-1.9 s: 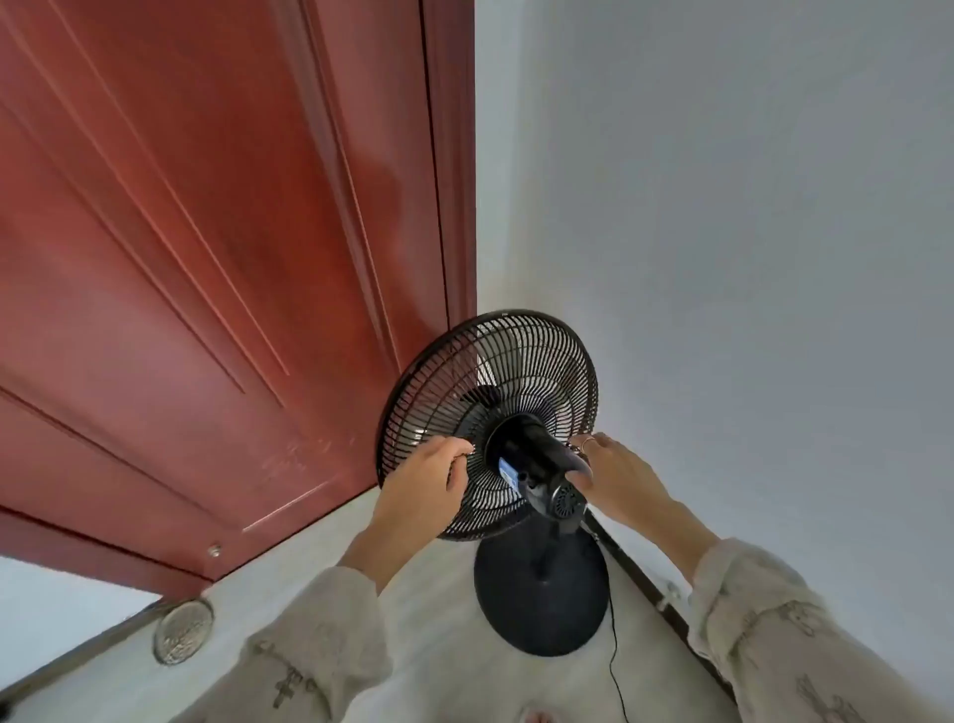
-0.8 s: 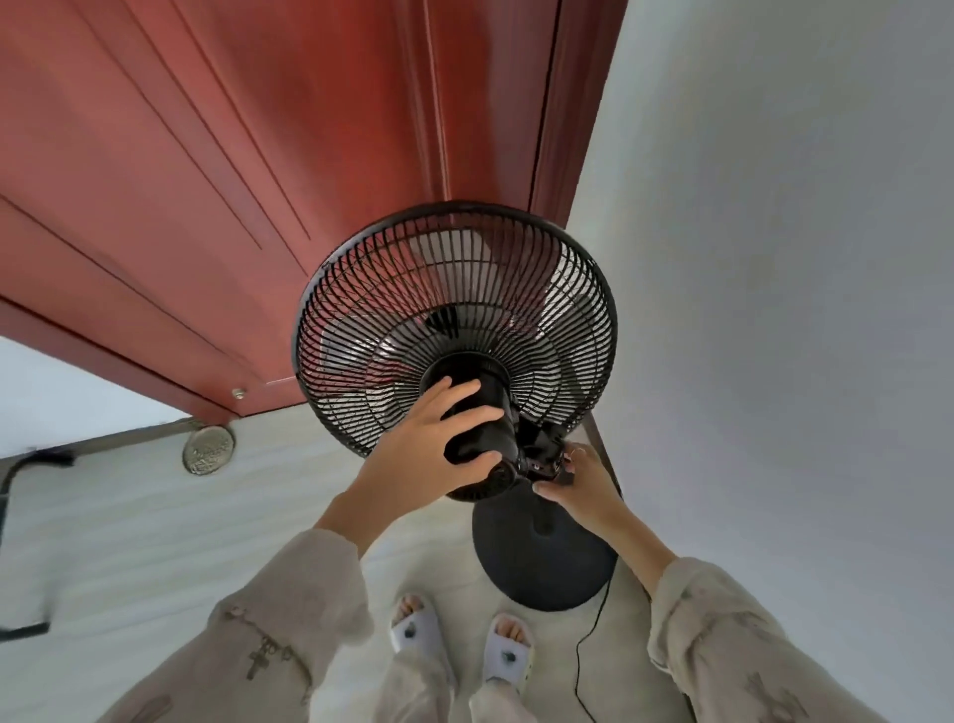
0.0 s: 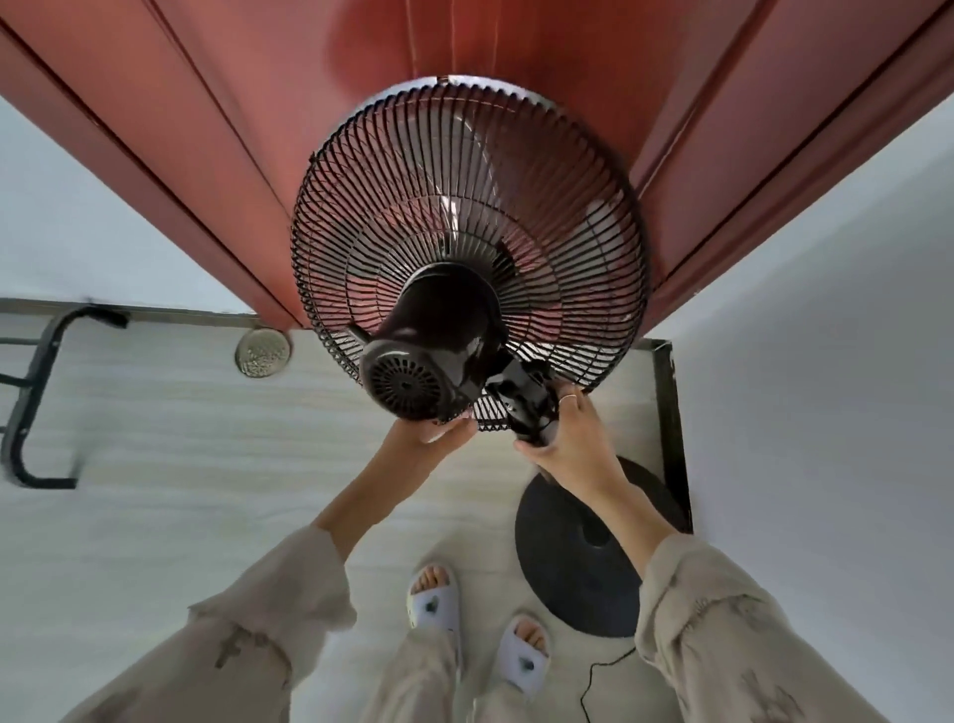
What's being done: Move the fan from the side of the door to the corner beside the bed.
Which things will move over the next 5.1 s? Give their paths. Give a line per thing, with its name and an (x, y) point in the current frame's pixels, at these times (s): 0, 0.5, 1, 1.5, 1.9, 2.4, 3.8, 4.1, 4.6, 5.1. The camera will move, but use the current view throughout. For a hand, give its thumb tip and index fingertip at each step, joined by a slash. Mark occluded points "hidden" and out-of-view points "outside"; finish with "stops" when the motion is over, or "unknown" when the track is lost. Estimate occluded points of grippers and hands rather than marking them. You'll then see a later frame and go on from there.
black pedestal fan: (484, 350) (408, 339) (353, 348) (283, 427) (153, 523) outside hidden hidden hidden hidden
left hand: (473, 423)/(475, 401) (439, 369)/(444, 359) (381, 354)/(377, 350) (333, 432)/(335, 430) (224, 501)/(220, 507) outside unknown
right hand: (515, 437)/(547, 382) (444, 420)/(477, 370) (459, 465)/(472, 429) (415, 511)/(420, 473) (346, 585)/(362, 530) (187, 720)/(190, 665) outside unknown

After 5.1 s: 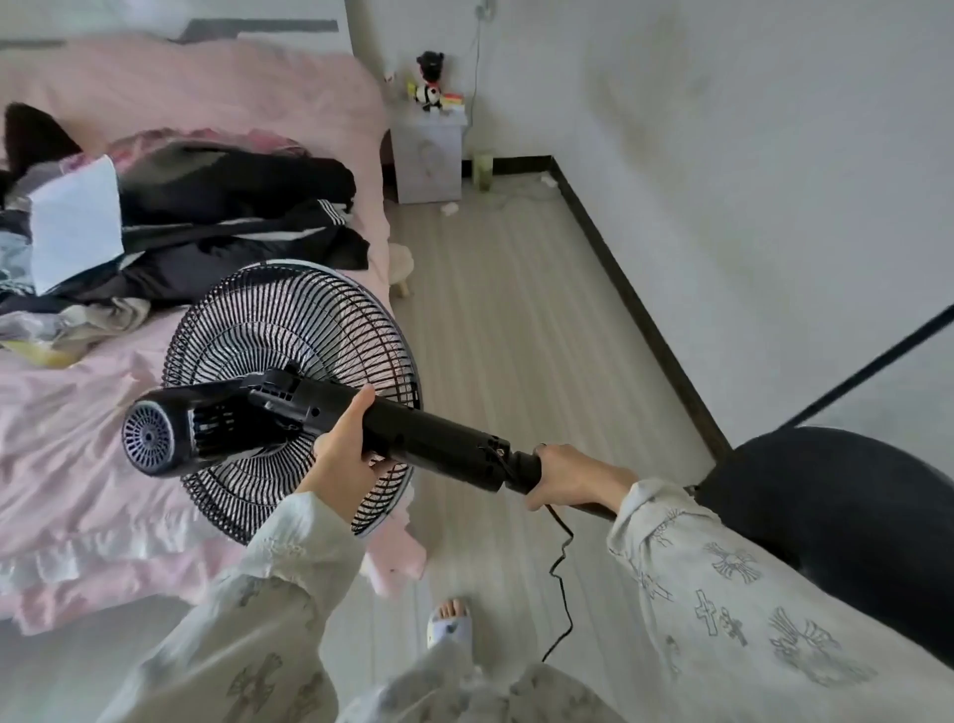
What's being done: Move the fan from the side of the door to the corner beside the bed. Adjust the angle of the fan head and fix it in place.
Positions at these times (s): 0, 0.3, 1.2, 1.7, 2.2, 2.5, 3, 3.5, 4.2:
black pedestal fan: (385, 428) (392, 292) (443, 132) (456, 96) (464, 82) (450, 95) (463, 108) (506, 98) (537, 105)
left hand: (380, 387)/(368, 412) (389, 254)/(382, 285) (443, 104)/(433, 131) (453, 70)/(443, 92) (480, 59)/(474, 71) (469, 78)/(464, 83) (482, 97)/(473, 105) (523, 100)/(511, 99) (551, 109)/(541, 108)
right hand: (527, 510)/(533, 481) (501, 358)/(506, 342) (510, 165)/(512, 160) (513, 123)/(512, 120) (526, 119)/(522, 120) (509, 131)/(506, 133) (507, 150)/(504, 150) (521, 158)/(517, 153) (534, 158)/(536, 151)

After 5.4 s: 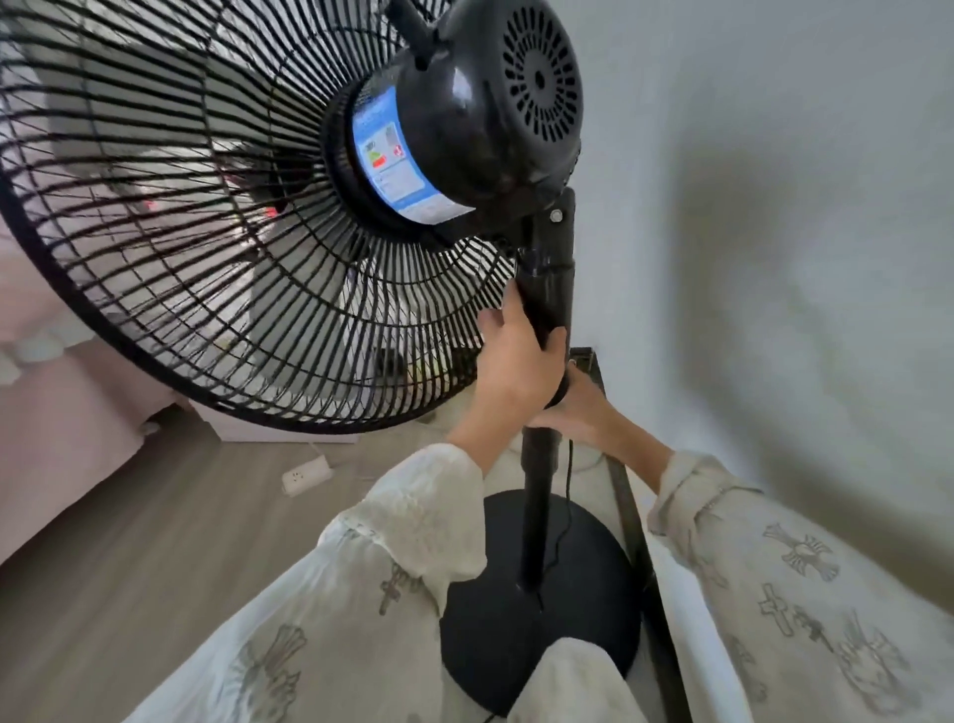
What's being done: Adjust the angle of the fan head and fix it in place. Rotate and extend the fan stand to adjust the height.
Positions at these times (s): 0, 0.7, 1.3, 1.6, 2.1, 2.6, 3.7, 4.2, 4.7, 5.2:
black pedestal fan: (544, 283) (531, 290) (520, 260) (528, 253) (563, 238) (566, 236) (551, 309) (546, 346) (551, 376) (547, 380)
left hand: (559, 325)/(512, 274) (454, 283)/(473, 267) outside/(432, 19) outside outside/(553, 21) outside (520, 446)/(512, 402) (539, 461)/(544, 429) (546, 457)/(543, 429) (559, 459)/(555, 450)
right hand: (514, 417)/(526, 378) (507, 414)/(517, 384) (489, 270)/(517, 249) (493, 271)/(530, 244) (518, 262)/(558, 245) (521, 269)/(560, 254) (532, 473)/(550, 453) (554, 498)/(552, 517) (513, 485)/(531, 482) (515, 487)/(521, 491)

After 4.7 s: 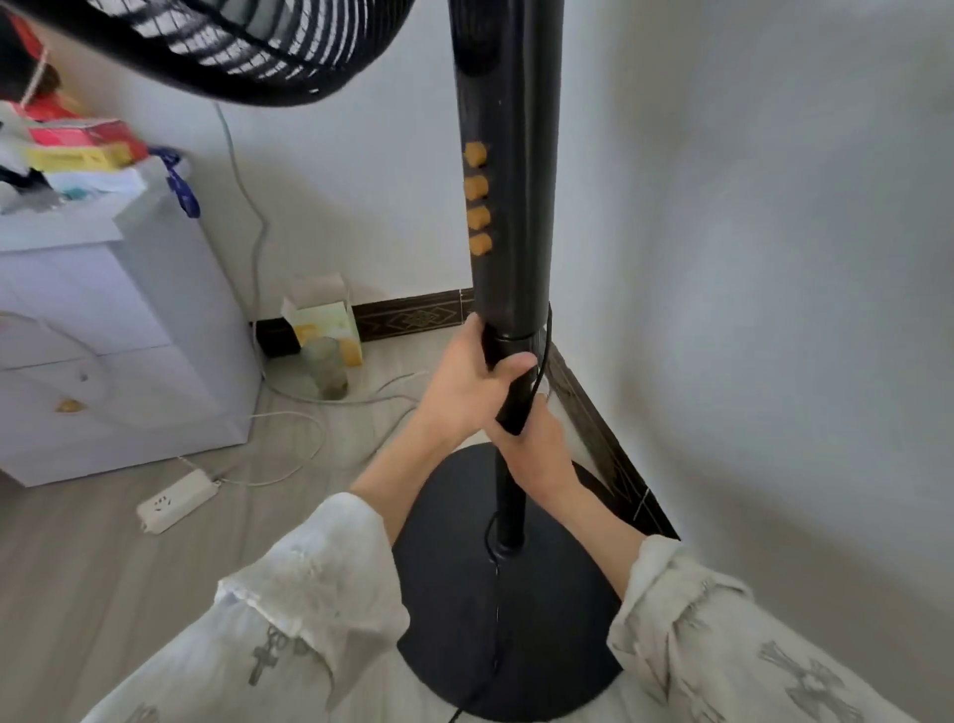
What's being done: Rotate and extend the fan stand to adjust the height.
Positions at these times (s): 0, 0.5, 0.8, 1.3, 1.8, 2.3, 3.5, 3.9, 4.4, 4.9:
black pedestal fan: (510, 246) (505, 252) (498, 257) (501, 267) stops
left hand: (529, 349)/(515, 315) (547, 348)/(541, 335) (545, 328)/(517, 308) (544, 356)/(533, 333) (542, 359)/(527, 335) (543, 352)/(526, 337) (549, 359)/(544, 342) (556, 358)/(548, 347) (551, 363)/(550, 352) (548, 366)/(546, 354)
right hand: (481, 414)/(501, 409) (482, 420)/(492, 421) (478, 412)/(487, 416) (529, 435)/(539, 443) (592, 375)/(587, 374) (642, 373)/(628, 397) (474, 426)/(490, 417) stops

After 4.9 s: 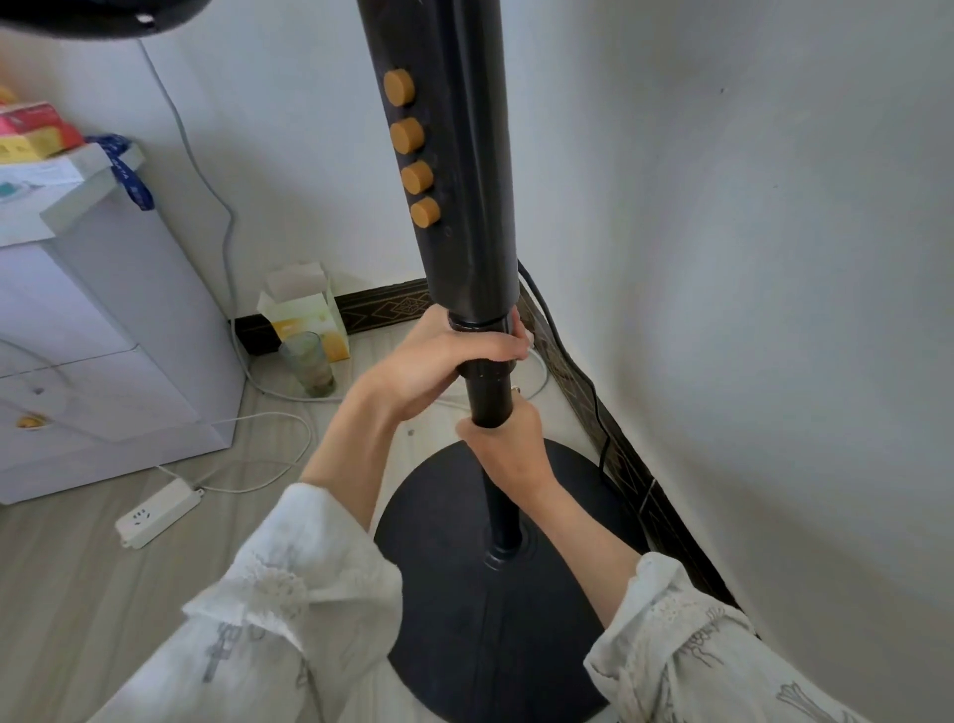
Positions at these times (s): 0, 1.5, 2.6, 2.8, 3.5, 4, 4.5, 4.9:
left hand: (524, 355)/(522, 341) (525, 327)/(513, 317) (522, 319)/(499, 303) (527, 342)/(522, 325) (526, 304)/(491, 291) (523, 322)/(487, 296) (531, 330)/(470, 298) (511, 342)/(483, 313)

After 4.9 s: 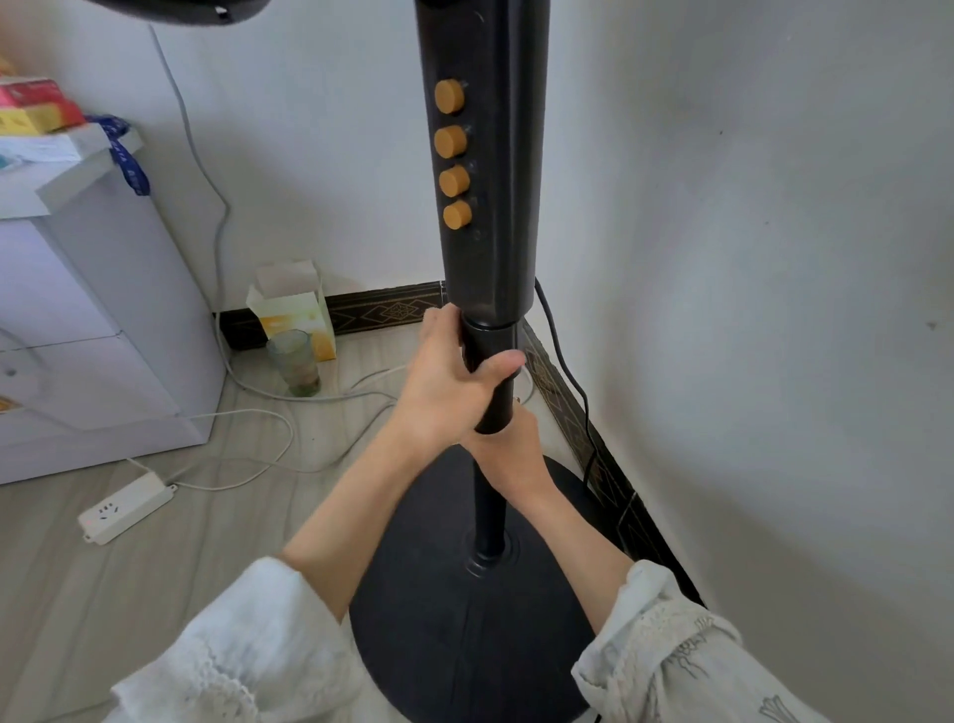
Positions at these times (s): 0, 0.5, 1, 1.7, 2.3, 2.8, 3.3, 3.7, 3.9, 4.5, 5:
black pedestal fan: (490, 243) (488, 245) (484, 244) (493, 242) (491, 243) (481, 236) (463, 124) (464, 129) (468, 145) (454, 150) (433, 61)
left hand: (519, 350)/(494, 321) (516, 354)/(484, 316) (501, 352)/(487, 312) (521, 346)/(491, 308) (529, 340)/(478, 293) (546, 262)/(479, 225) (553, 137)/(484, 101) (558, 139)/(480, 114) (553, 222)/(473, 163) (519, 215)/(495, 217) (523, 154)/(512, 143)
right hand: (457, 429)/(469, 425) (454, 431)/(467, 427) (456, 434)/(470, 424) (457, 433)/(471, 422) (457, 434)/(473, 424) (450, 405)/(469, 392) (448, 408)/(466, 388) (447, 410)/(468, 394) stops

